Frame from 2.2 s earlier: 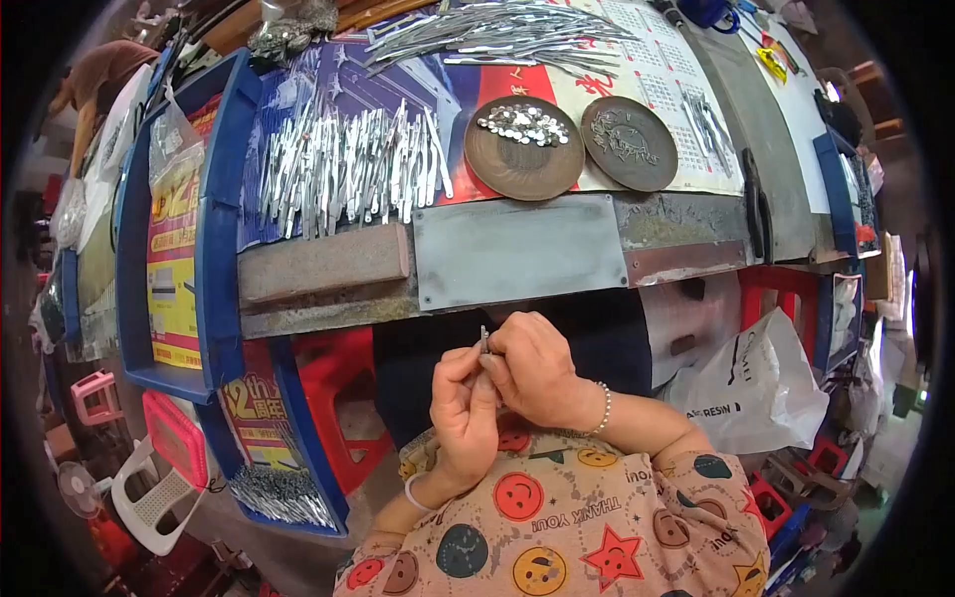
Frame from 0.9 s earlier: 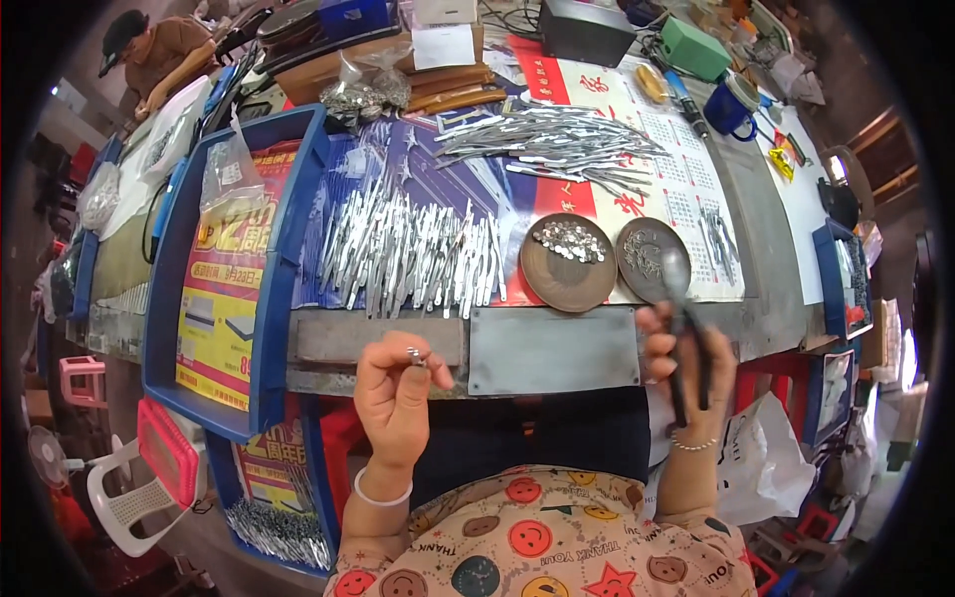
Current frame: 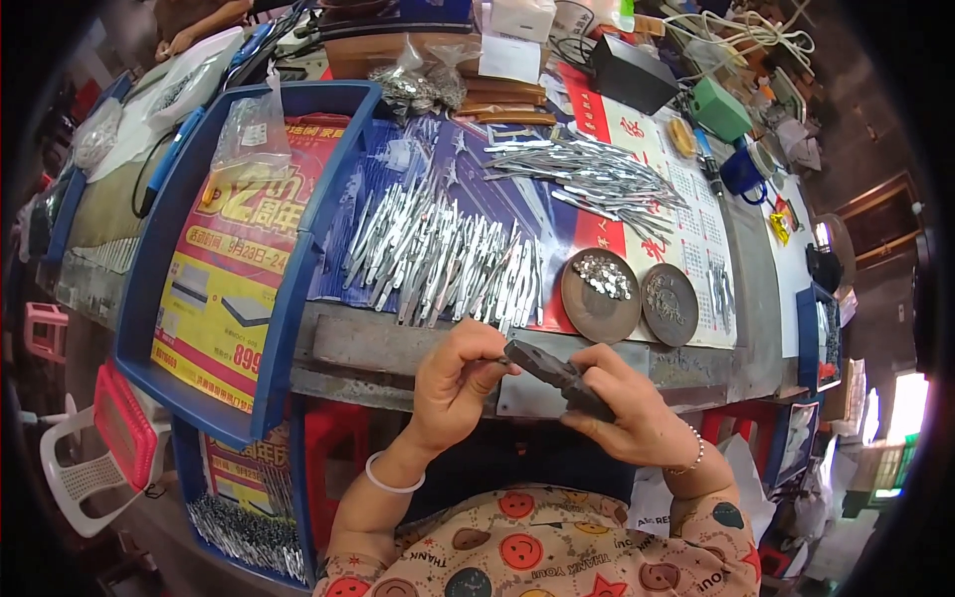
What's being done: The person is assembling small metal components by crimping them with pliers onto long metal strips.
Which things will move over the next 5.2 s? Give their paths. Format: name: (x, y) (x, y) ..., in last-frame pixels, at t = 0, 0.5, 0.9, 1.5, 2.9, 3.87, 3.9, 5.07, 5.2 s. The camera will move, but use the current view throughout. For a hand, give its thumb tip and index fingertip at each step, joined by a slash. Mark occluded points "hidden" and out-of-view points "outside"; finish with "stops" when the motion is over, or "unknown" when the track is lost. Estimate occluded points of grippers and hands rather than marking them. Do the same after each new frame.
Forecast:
black pliers: (570, 382) (568, 378) (580, 381) (574, 449) (567, 505) (563, 488) (563, 488) (559, 479) (557, 479)
thin metal strip with fitting: (501, 361) (488, 361) (485, 371) (487, 418) (510, 478) (502, 473) (503, 473) (499, 466) (500, 465)
left hand: (508, 368)/(508, 355) (509, 370)/(510, 357) (505, 371)/(506, 359) (470, 417)/(487, 415) (509, 471)/(505, 474) (500, 469)/(499, 471) (501, 468)/(499, 471) (497, 458)/(496, 463) (499, 459)/(495, 464)
right hand: (566, 426)/(580, 397) (575, 417)/(589, 389) (594, 410)/(604, 387) (566, 492)/(580, 456) (579, 556)/(570, 526) (571, 518)/(572, 495) (571, 517)/(572, 494) (570, 500)/(567, 484) (567, 508)/(554, 481)

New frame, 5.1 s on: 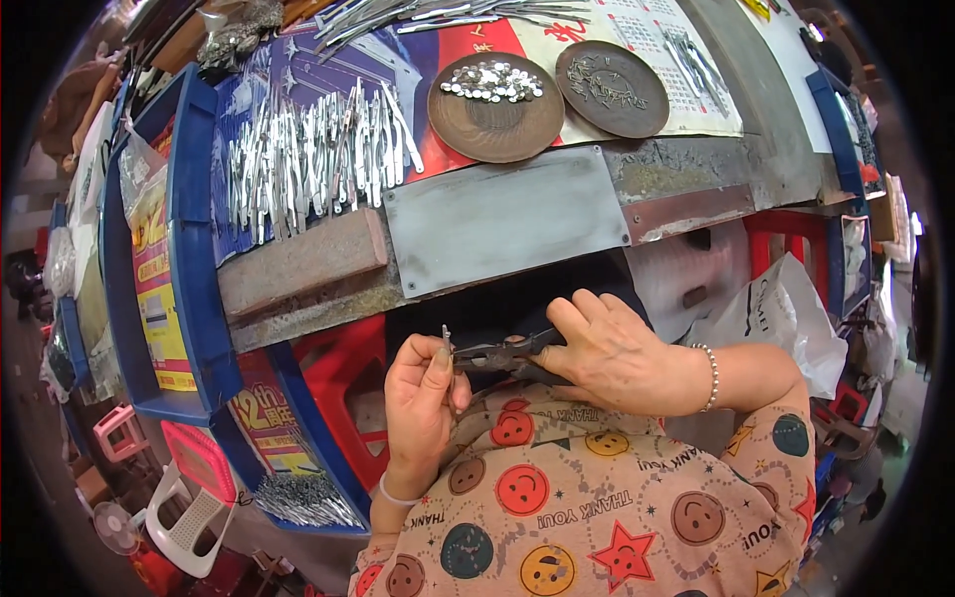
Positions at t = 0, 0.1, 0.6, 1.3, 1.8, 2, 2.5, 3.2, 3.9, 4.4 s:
black pliers: (522, 360) (524, 361) (547, 356) (507, 348) (461, 378) (475, 379) (467, 376) (502, 348) (503, 355) (517, 340)
thin metal strip with fitting: (449, 358) (451, 357) (445, 355) (350, 411) (290, 452) (301, 437) hidden hidden hidden hidden
thin metal strip with fitting: hidden hidden hidden hidden hidden hidden hidden (396, 121) (382, 104) (285, 230)
left hand: (442, 350)/(447, 355) (444, 351)/(447, 356) (440, 352)/(446, 346) (338, 409)/(349, 400) (281, 447)/(281, 448) (293, 434)/(291, 432) (295, 447)/(294, 447) (406, 150)/(392, 150) (379, 108)/(359, 116) (296, 242)/(276, 203)
right hand: (569, 378)/(556, 359) (571, 389)/(541, 358) (581, 422)/(542, 382) (526, 392)/(525, 377) (481, 418)/(486, 395) (493, 419)/(500, 396) (487, 414)/(489, 389) (519, 390)/(521, 365) stops

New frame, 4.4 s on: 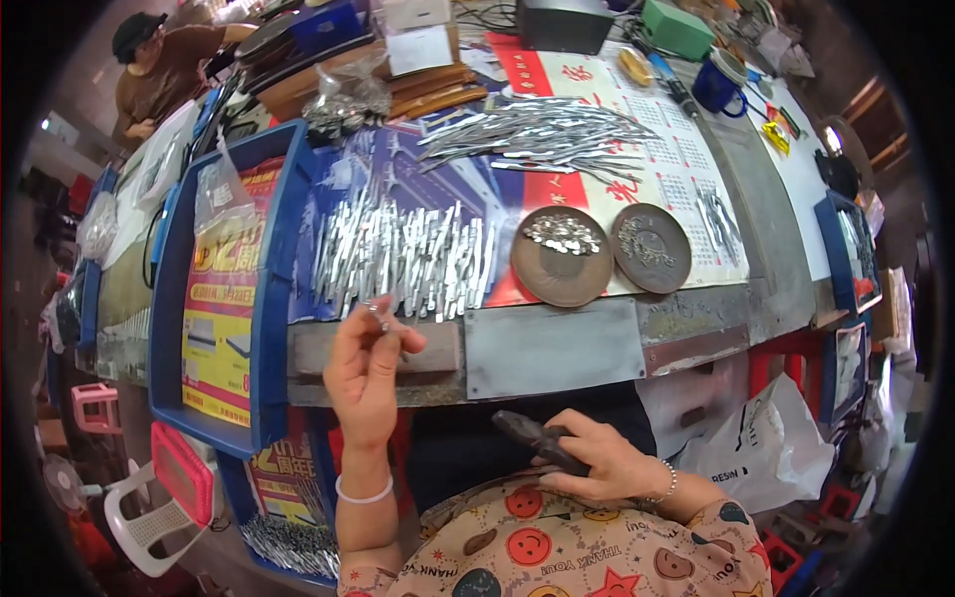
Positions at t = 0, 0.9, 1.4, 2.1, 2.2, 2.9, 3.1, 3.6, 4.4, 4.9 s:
black pliers: (546, 443) (535, 359) (536, 410) (549, 440) (550, 438) (543, 437) (543, 439) (545, 443) (544, 449) (566, 444)
thin metal strip with fitting: (386, 324) (450, 353) (441, 383) (487, 428) (492, 424) (485, 420) (486, 421) (476, 423) (487, 426) (403, 440)
left hand: (394, 337)/(382, 299) (448, 357)/(446, 345) (425, 380)/(441, 376) (480, 420)/(487, 423) (485, 419)/(488, 423) (475, 415)/(480, 420) (477, 419)/(482, 424) (469, 416)/(473, 422) (481, 421)/(481, 430) (398, 444)/(400, 444)
right hand: (546, 485)/(547, 461) (522, 400)/(525, 363) (552, 460)/(559, 420) (583, 482)/(575, 444) (582, 474)/(577, 440) (574, 485)/(561, 442) (572, 479)/(563, 442) (573, 488)/(567, 450) (570, 482)/(560, 455) (590, 493)/(566, 470)

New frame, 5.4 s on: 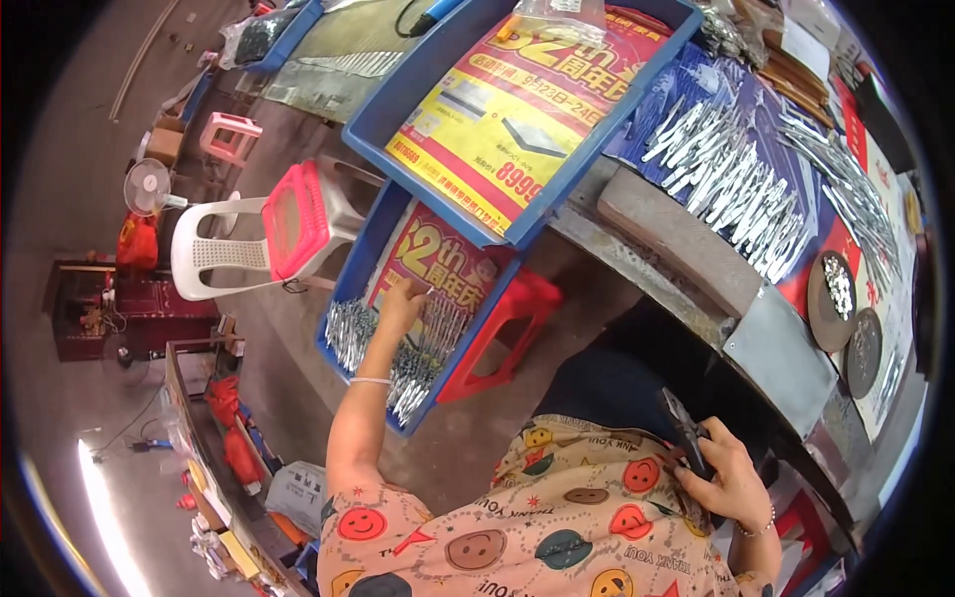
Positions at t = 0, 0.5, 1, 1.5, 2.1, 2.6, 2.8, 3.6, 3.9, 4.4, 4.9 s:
black pliers: (688, 433) (669, 436) (669, 429) (707, 443) (712, 441) (751, 419) (784, 394) (805, 382) (754, 409) (742, 419) (730, 424)
thin metal strip with fitting: hidden hidden hidden (792, 241) (775, 237) (749, 249) (778, 303) (764, 306) (743, 326) (733, 374) (730, 366)
left hand: (424, 299)/(423, 293) (423, 311)/(422, 307) (620, 341)/(632, 334) (780, 252)/(773, 238) (773, 240)/(769, 238) (743, 263)/(749, 248) (774, 309)/(779, 298) (761, 312)/(763, 305) (738, 319)/(743, 328) (737, 355)/(736, 365) (733, 353)/(725, 362)
right hand: (684, 477)/(696, 461) (669, 478)/(682, 464) (664, 475)/(671, 455) (694, 483)/(699, 470) (699, 482)/(701, 461) (722, 459)/(739, 435) (751, 431)/(775, 419) (779, 425)/(800, 402) (738, 459)/(762, 435) (726, 478)/(751, 443) (714, 487)/(728, 447)

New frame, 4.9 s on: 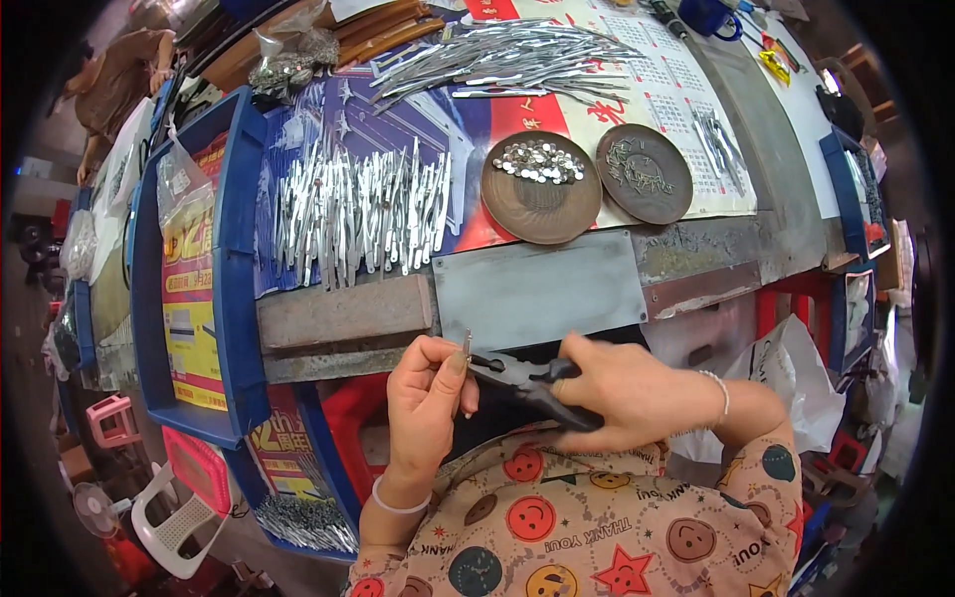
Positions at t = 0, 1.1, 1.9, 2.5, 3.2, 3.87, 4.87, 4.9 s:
black pliers: (537, 388) (532, 390) (523, 389) (523, 419) (520, 417) (504, 429) (508, 425) (513, 421)
thin metal strip with fitting: (466, 363) (458, 374) (450, 378) (446, 382) (305, 449) (307, 469) hidden hidden
left hand: (455, 353)/(460, 362) (453, 367)/(455, 377) (444, 374)/(448, 377) (437, 380)/(444, 385) (297, 440)/(296, 434) (310, 468)/(298, 463) (410, 331)/(410, 316) (429, 300)/(427, 286)
right hand: (572, 450)/(560, 402) (561, 428)/(564, 402) (559, 430)/(547, 397) (557, 483)/(518, 456) (536, 467)/(537, 439) (513, 468)/(512, 442) (526, 468)/(530, 438) (531, 465)/(535, 435)

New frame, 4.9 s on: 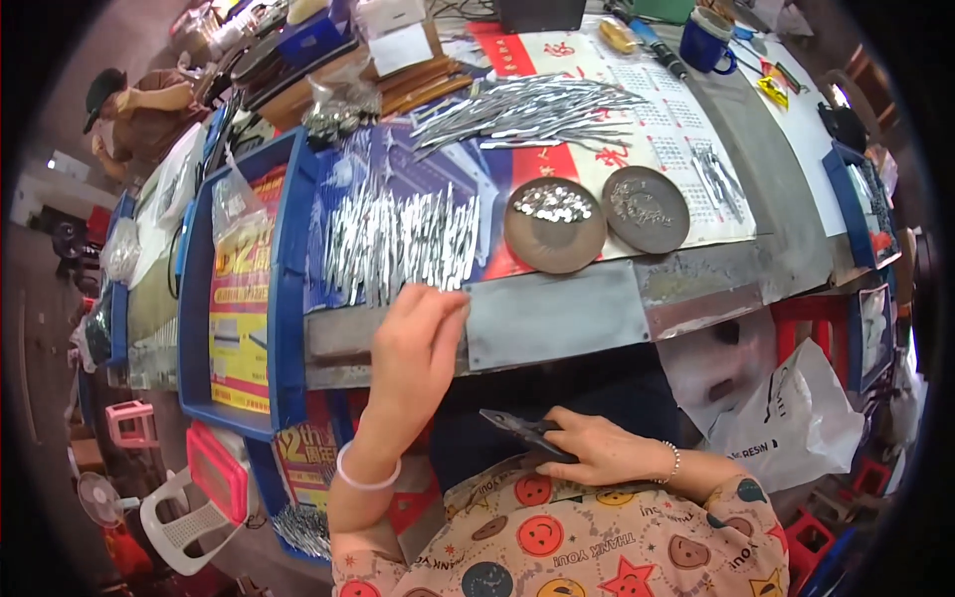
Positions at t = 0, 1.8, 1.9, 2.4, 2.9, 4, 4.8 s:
black pliers: (531, 434) (542, 413) (558, 403) (568, 353) (516, 345) (546, 401) (535, 411)
thin metal strip with fitting: hidden (389, 329) (406, 328) (457, 323) (440, 331) (466, 393) (468, 383)
left hand: (461, 316)/(460, 305) (392, 342)/(401, 320) (396, 339)/(409, 326) (457, 333)/(452, 318) (462, 338)/(450, 325) (454, 377)/(466, 378) (463, 377)/(466, 383)
right hand: (546, 474)/(551, 450) (544, 458)/(539, 437) (545, 453)/(542, 429) (549, 406)/(560, 379) (542, 377)/(543, 359) (581, 451)/(563, 407) (563, 472)/(561, 441)

